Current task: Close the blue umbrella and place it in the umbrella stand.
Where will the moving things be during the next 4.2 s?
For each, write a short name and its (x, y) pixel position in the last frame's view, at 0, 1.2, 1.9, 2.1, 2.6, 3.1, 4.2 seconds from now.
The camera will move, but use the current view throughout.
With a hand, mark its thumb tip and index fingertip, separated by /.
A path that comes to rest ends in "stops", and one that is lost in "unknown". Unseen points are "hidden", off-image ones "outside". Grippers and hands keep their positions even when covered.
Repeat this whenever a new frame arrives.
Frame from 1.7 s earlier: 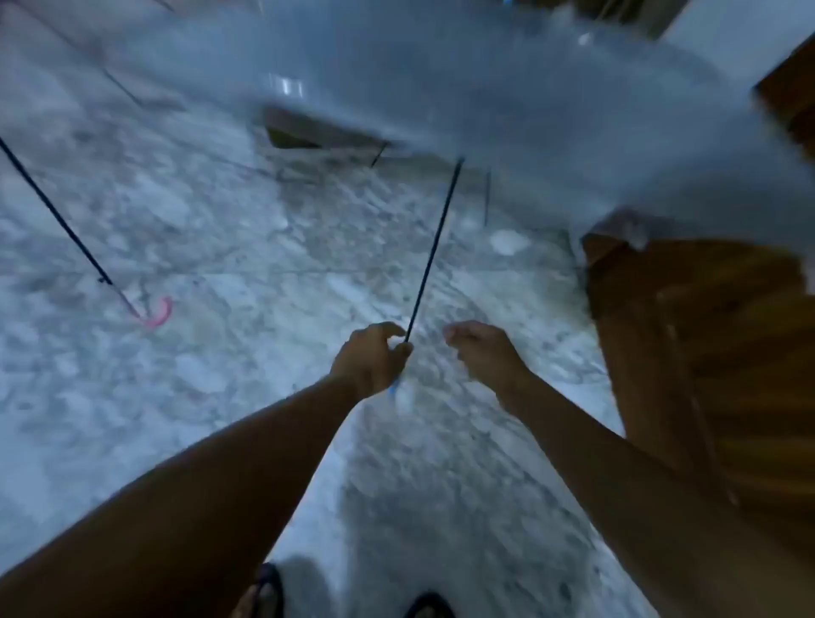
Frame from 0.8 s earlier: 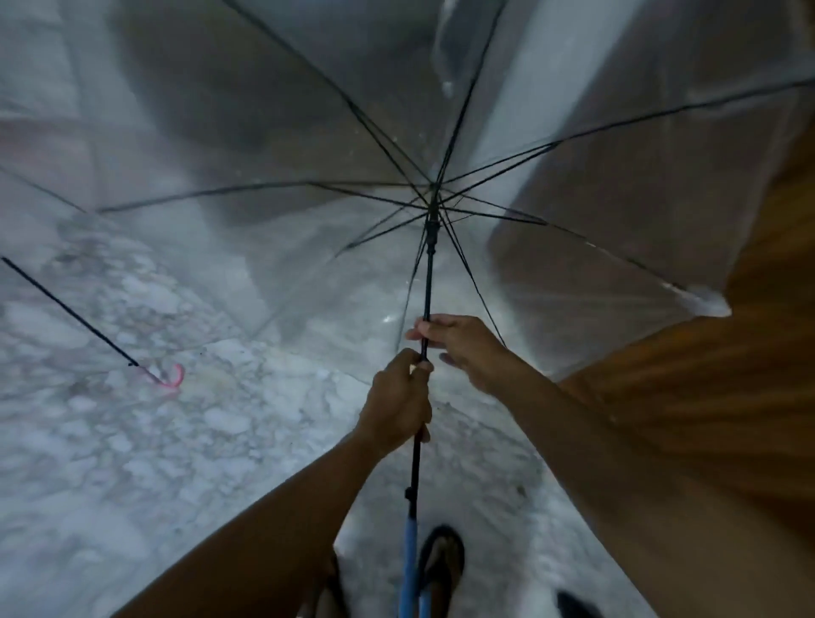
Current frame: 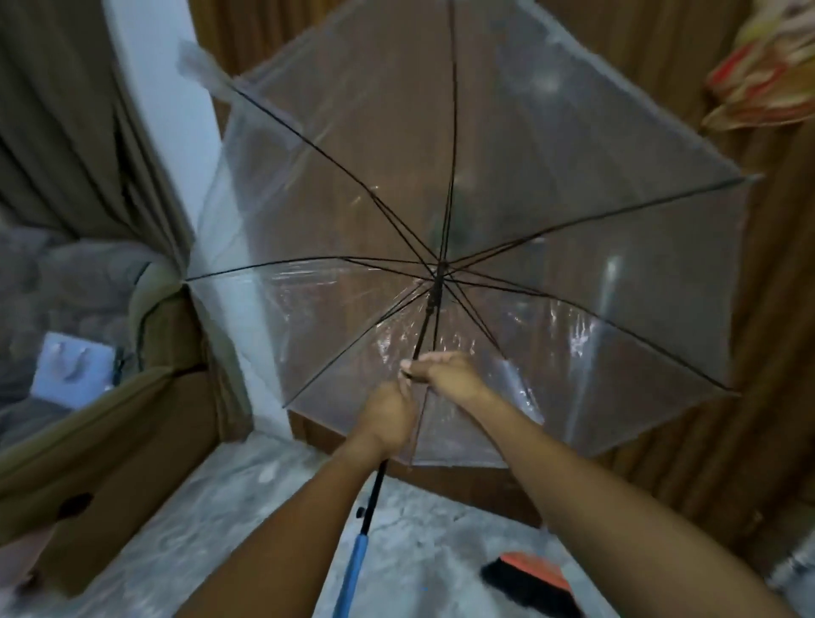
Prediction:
blue translucent umbrella: (433, 299) outside outside outside outside (751, 157) outside
left hand: (405, 377)/(412, 405) (771, 297)/(784, 379) (794, 321)/(810, 411) (769, 336)/(744, 408) (741, 336)/(745, 397) (645, 283)/(650, 334) (739, 222)/(747, 137)
right hand: (402, 376)/(409, 383) outside outside outside (770, 263)/(769, 298) (771, 257)/(725, 277) (800, 203)/outside

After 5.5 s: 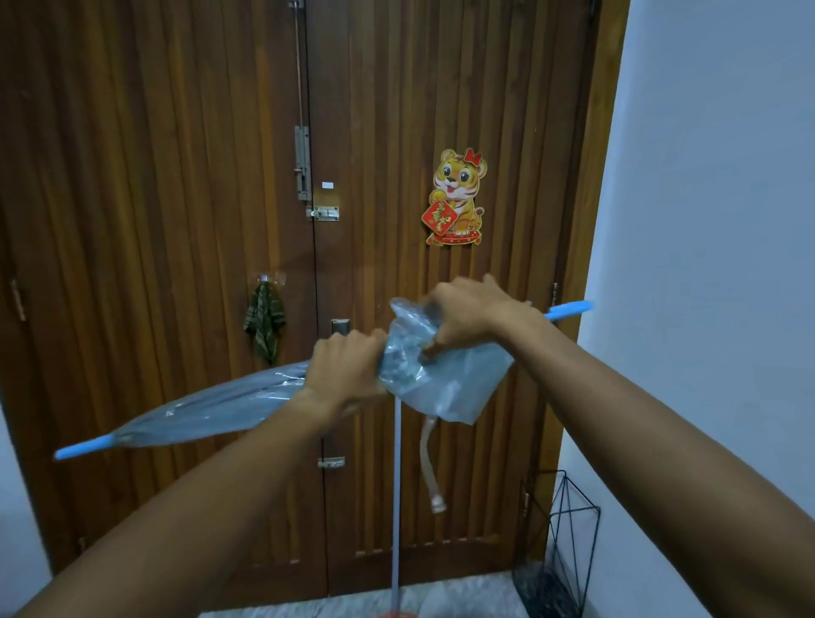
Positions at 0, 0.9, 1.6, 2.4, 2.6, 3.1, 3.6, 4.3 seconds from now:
blue translucent umbrella: (337, 378) (342, 379) (371, 390) (335, 389) (336, 398) (335, 392) (364, 359) (388, 358)
left hand: (401, 368)/(377, 351) (356, 367)/(358, 361) (387, 378)/(420, 356) (365, 376)/(353, 371) (360, 381)/(342, 377) (364, 364)/(348, 360) (389, 359)/(406, 345) (426, 360)/(408, 332)
right hand: (420, 354)/(426, 321) (416, 319)/(431, 336) (406, 314)/(405, 316) (390, 328)/(409, 350) (381, 313)/(402, 318) (373, 311)/(375, 326) (406, 296)/(397, 314) (378, 310)/(400, 325)

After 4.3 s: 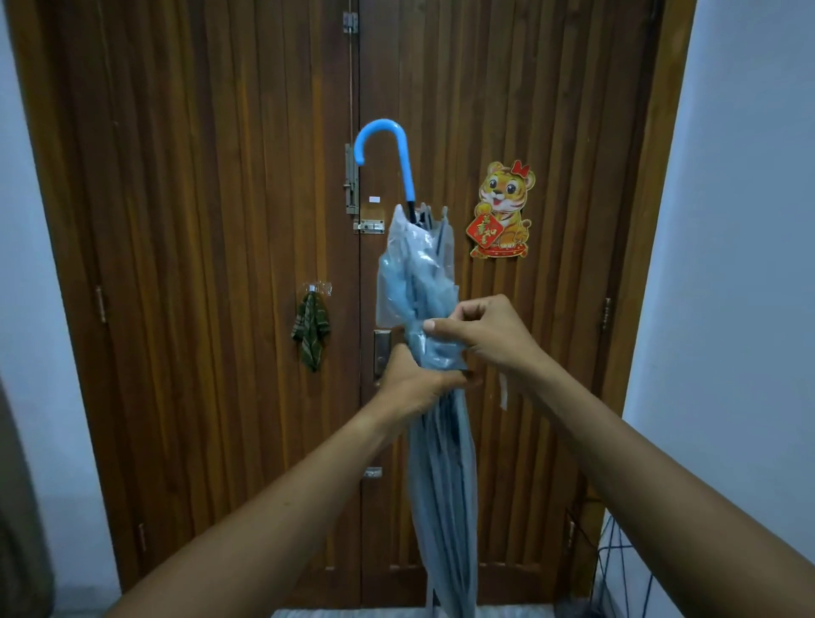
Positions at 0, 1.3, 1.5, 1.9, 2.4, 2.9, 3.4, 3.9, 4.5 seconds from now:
blue translucent umbrella: (433, 376) (441, 389) (427, 383) (399, 395) (409, 398) (406, 384) (412, 371) (436, 369) (411, 389)
left hand: (473, 379)/(453, 350) (441, 374)/(450, 354) (481, 389)/(424, 337) (416, 383)/(416, 366) (436, 396)/(458, 383) (428, 386)/(423, 366) (424, 395)/(426, 375) (478, 391)/(437, 333) (443, 354)/(442, 344)
right hand: (425, 326)/(447, 343) (444, 331)/(449, 314) (417, 342)/(434, 319) (434, 334)/(447, 316) (440, 347)/(446, 346) (429, 341)/(447, 358) (444, 329)/(454, 335) (440, 329)/(436, 327) (456, 328)/(451, 315)

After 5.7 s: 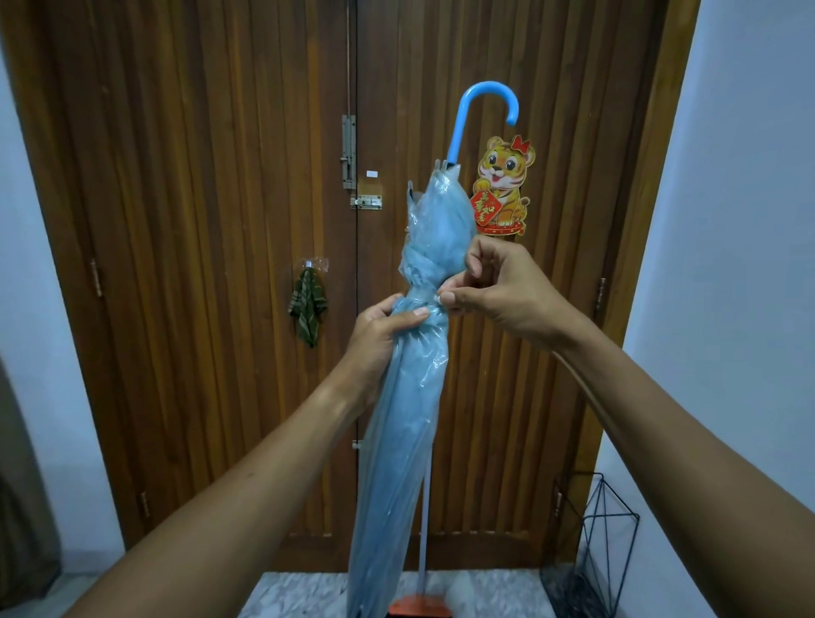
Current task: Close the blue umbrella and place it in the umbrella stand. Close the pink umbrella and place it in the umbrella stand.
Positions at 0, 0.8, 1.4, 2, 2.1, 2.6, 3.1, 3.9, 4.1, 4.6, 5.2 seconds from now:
blue translucent umbrella: (415, 350) (412, 349) (402, 360) (485, 372) (510, 382) (613, 375) (597, 422) (569, 504) stops
left hand: (432, 314)/(436, 304) (419, 313)/(437, 306) (408, 324)/(424, 315) (464, 344)/(476, 349) (494, 350)/(496, 346) (617, 358)/(611, 354) (599, 406)/(598, 405) (568, 485)/(565, 490) (567, 486)/(558, 488) (565, 481)/(557, 480) (540, 458)/(538, 461)
right hand: (446, 294)/(466, 273) (437, 303)/(468, 296) (421, 315)/(449, 309) (480, 355)/(500, 345) (505, 364)/(526, 353) (617, 357)/(629, 346) (602, 409)/(607, 401) (576, 484)/(577, 478) (575, 484)/(576, 478) (568, 485)/(571, 481) (558, 472)/(563, 464)

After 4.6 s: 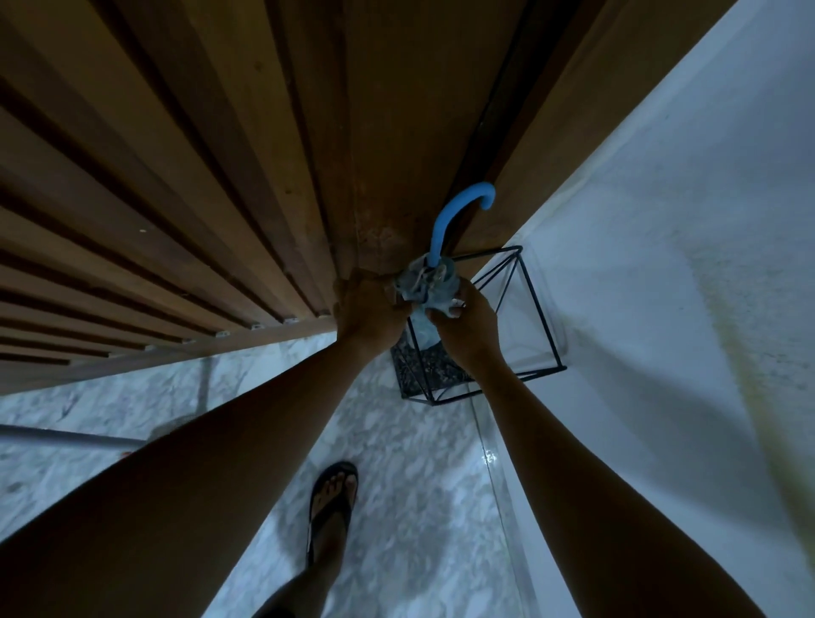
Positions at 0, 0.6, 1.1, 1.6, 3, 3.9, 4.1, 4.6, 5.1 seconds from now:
blue translucent umbrella: (429, 296) (435, 279) stops
left hand: (418, 297)/(403, 284) outside unknown
right hand: (424, 310)/(438, 287) (273, 605)/(339, 477) unknown

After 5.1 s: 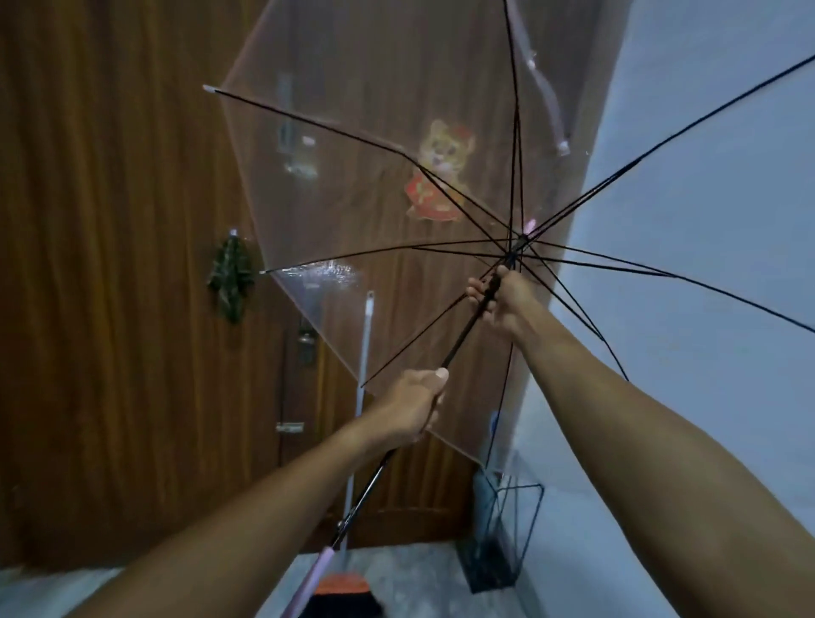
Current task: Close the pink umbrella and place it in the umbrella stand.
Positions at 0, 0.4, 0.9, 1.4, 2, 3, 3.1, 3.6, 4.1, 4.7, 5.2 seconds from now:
pink translucent umbrella: (504, 265) (555, 244) (559, 234) (580, 217) (598, 226) (564, 236) (550, 233) (515, 268) (515, 281) (503, 260) (489, 279)
left hand: (440, 367)/(437, 404) (468, 340)/(457, 369) (496, 311)/(487, 335) (523, 312)/(508, 336) (524, 349)/(531, 376) (511, 334)/(518, 370) (506, 329)/(522, 362) (482, 343)/(501, 367) (480, 343)/(490, 361) (467, 340)/(478, 378) (462, 295)/(443, 311)
right hand: (495, 272)/(480, 278) (540, 248)/(527, 260) (535, 248)/(528, 261) (559, 231)/(553, 242) (576, 246)/(578, 254) (543, 263)/(533, 278) (527, 270)/(516, 282) (503, 326)/(487, 317) (490, 315)/(471, 329) (507, 224)/(509, 263) (483, 309)/(493, 313)

